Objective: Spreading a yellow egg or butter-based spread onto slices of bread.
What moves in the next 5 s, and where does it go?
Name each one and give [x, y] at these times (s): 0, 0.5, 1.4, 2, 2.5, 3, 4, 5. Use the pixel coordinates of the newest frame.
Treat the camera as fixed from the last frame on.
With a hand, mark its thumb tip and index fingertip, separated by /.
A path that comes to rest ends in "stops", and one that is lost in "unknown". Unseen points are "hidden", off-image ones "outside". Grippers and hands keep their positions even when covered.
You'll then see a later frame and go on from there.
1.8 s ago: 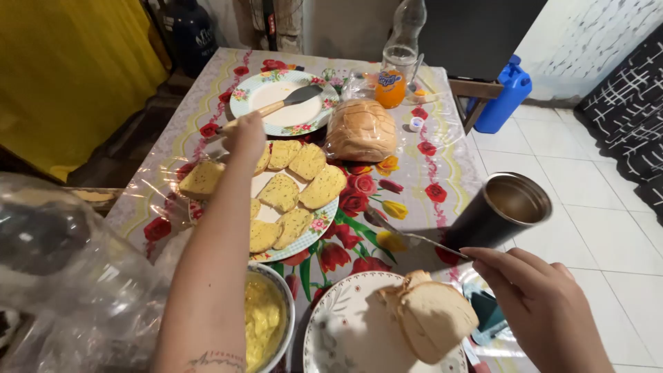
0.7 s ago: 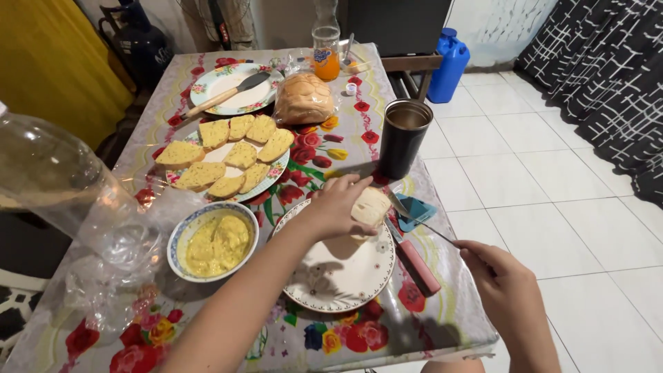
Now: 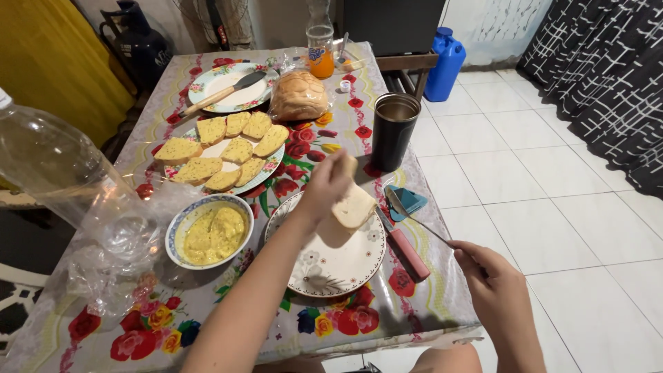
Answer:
metal spoon: [416, 221] [349, 226] [285, 227] [234, 228] [244, 238] [255, 210] [362, 261] [392, 248]
slice of bread: [347, 167] [322, 220] [168, 261] [145, 274] [153, 275] [170, 269] [304, 256] [302, 251]
left hand: [349, 176]/[346, 153] [290, 203]/[329, 182] [125, 265]/[150, 229] [105, 280]/[125, 244] [115, 282]/[138, 247] [134, 276]/[160, 243] [280, 253]/[310, 237] [268, 247]/[301, 225]
right hand: [458, 255]/[456, 245] [394, 266]/[382, 241] [337, 239]/[322, 226] [284, 219]/[265, 215] [283, 220]/[270, 223] [296, 216]/[293, 209] [400, 272]/[397, 263] [427, 268]/[425, 254]

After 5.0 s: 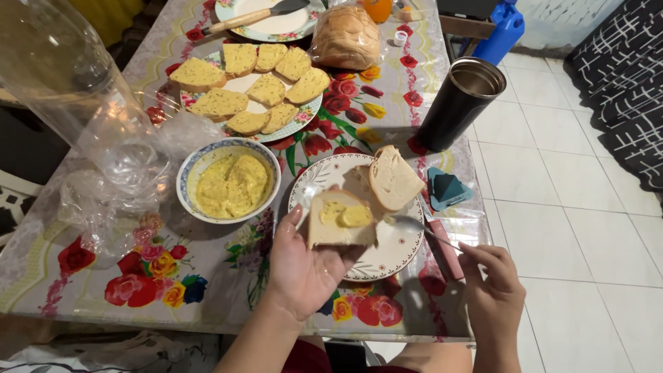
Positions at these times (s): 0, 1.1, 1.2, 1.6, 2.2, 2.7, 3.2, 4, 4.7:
metal spoon: [427, 232] [365, 248] [372, 244] [368, 246] [397, 235] [371, 251] [394, 234] [407, 223] [338, 198]
slice of bread: [342, 220] [343, 216] [344, 219] [340, 220] [339, 221] [351, 225] [353, 230] [360, 232] [226, 211]
left hand: [299, 206]/[339, 189] [310, 212]/[333, 185] [313, 213]/[339, 189] [312, 215]/[335, 187] [310, 214]/[340, 190] [318, 218]/[342, 192] [322, 218]/[348, 193] [329, 217]/[356, 195] [178, 215]/[198, 172]
right hand: [461, 262]/[463, 246] [420, 285]/[413, 261] [424, 279]/[418, 258] [418, 286]/[412, 272] [445, 275]/[444, 257] [420, 285]/[417, 269] [445, 273]/[441, 255] [453, 262]/[453, 249] [392, 227]/[383, 208]

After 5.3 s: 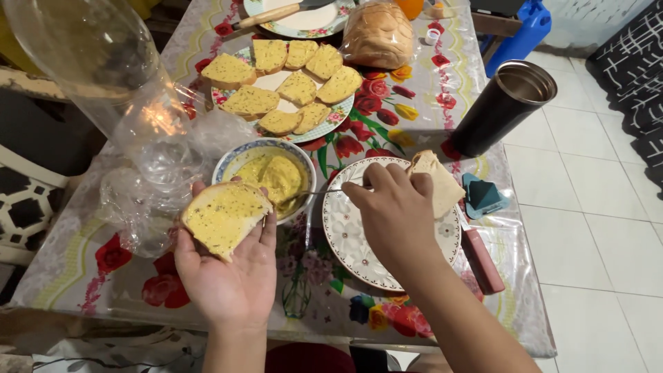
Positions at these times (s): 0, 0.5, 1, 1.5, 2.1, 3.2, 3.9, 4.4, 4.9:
metal spoon: [311, 193] [307, 198] [315, 176] [389, 235] [458, 229] [399, 254] [400, 250] [416, 249] [403, 253]
slice of bread: [225, 217] [215, 218] [232, 221] [340, 239] [350, 240] [370, 236] [373, 241] [362, 239] [377, 245]
left hand: [178, 226]/[200, 183] [169, 230]/[189, 187] [191, 227]/[207, 190] [300, 229]/[338, 205] [307, 232]/[341, 204] [336, 228]/[358, 200] [342, 232]/[358, 200] [332, 233]/[351, 200] [339, 235]/[367, 206]
right hand: [366, 203]/[348, 191] [354, 196]/[346, 194] [367, 194]/[364, 185] [431, 251]/[425, 237] [486, 263]/[478, 250] [455, 285]/[450, 270] [448, 289]/[446, 279] [473, 291]/[471, 276] [457, 288]/[456, 276]

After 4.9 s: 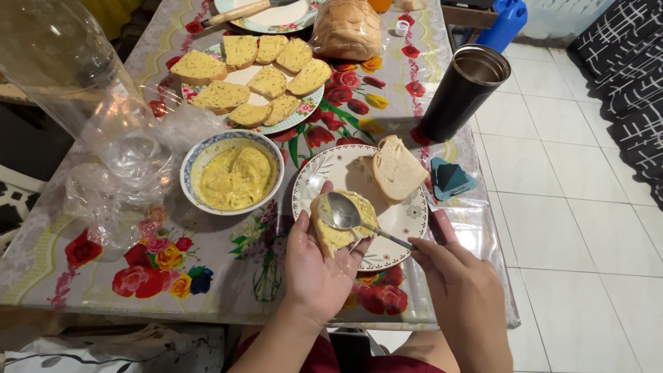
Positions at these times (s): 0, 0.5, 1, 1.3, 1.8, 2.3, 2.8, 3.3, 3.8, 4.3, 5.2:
metal spoon: [367, 226] [367, 228] [361, 232] [377, 215] [388, 209] [387, 204] [397, 204] [388, 219] [387, 224] [399, 226] [396, 216]
slice of bread: [342, 220] [329, 219] [331, 223] [338, 227] [347, 226] [342, 220] [334, 214] [318, 204] [319, 200] [319, 198] [325, 200]
left hand: [304, 211]/[331, 183] [292, 215]/[312, 187] [293, 220]/[314, 192] [296, 219]/[320, 191] [303, 215]/[345, 196] [304, 210]/[337, 189] [296, 205]/[322, 177] [282, 203]/[309, 177] [281, 196]/[303, 166] [275, 195]/[300, 164] [285, 197]/[316, 172]
right hand: [417, 256]/[417, 244] [427, 261]/[423, 245] [423, 263]/[418, 248] [430, 248]/[430, 235] [435, 242]/[435, 231] [433, 240]/[435, 232] [442, 243]/[443, 233] [439, 258]/[435, 243] [438, 261]/[437, 248] [448, 260]/[448, 250] [445, 253]/[448, 241]

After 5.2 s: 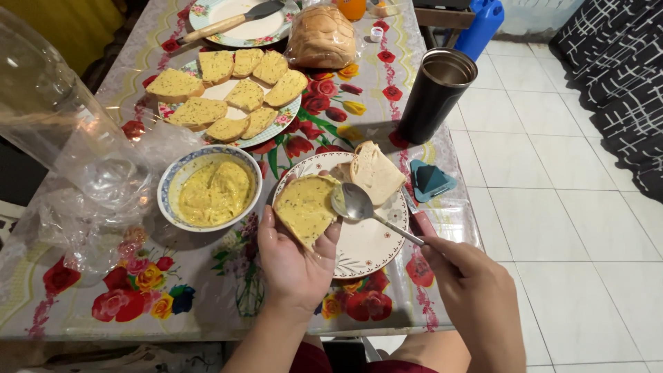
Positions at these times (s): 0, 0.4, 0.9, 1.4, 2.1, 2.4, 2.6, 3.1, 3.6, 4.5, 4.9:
metal spoon: [378, 219] [394, 218] [380, 213] [373, 225] [346, 229] [387, 206] [368, 229] [399, 194] [390, 167] [362, 125] [358, 116]
slice of bread: [307, 207] [302, 204] [302, 209] [303, 208] [311, 211] [307, 212] [310, 209] [313, 194] [311, 175] [212, 37] [226, 21]
left hand: [266, 206]/[296, 180] [260, 203]/[280, 169] [263, 210]/[282, 172] [263, 209]/[283, 172] [272, 212]/[298, 173] [267, 214]/[291, 175] [270, 209]/[295, 173] [270, 188]/[299, 165] [269, 173]/[297, 154] [167, 27]/[207, 20] [192, 8]/[215, 2]
right hand: [427, 252]/[431, 240] [449, 255]/[449, 241] [433, 253]/[433, 237] [429, 263]/[429, 247] [401, 260]/[401, 247] [434, 244]/[436, 230] [420, 263]/[421, 250] [445, 233]/[447, 221] [432, 199]/[436, 191] [405, 150]/[404, 147] [396, 137]/[396, 131]

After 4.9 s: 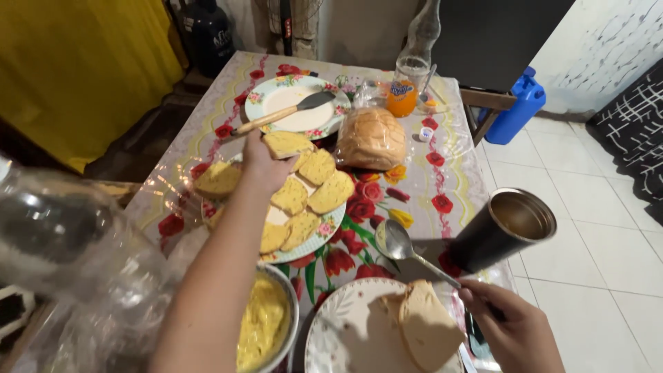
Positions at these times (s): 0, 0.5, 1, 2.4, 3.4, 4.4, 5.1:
metal spoon: [418, 259] [436, 271] [458, 256] [451, 226] [474, 267] outside outside
slice of bread: [287, 144] [319, 122] [313, 141] [323, 120] [338, 159] [313, 247] [315, 206]
pale green floral-rimmed plate: [297, 107] [297, 107] [304, 120] [310, 110] [316, 124] [301, 175] [305, 150]
wood-handled tongs with dark tips: [286, 112] [286, 112] [294, 123] [294, 110] [289, 136] [253, 202] [255, 170]
left hand: [256, 127]/[278, 120] [295, 106]/[301, 111] [280, 130]/[266, 127] [284, 121]/[264, 115] [291, 170]/[262, 155] [225, 265]/[202, 236] [232, 221]/[212, 194]
right hand: [467, 299]/[464, 287] [485, 302]/[486, 294] [505, 295]/[505, 287] [493, 268]/[493, 259] [507, 355]/[501, 313] outside outside

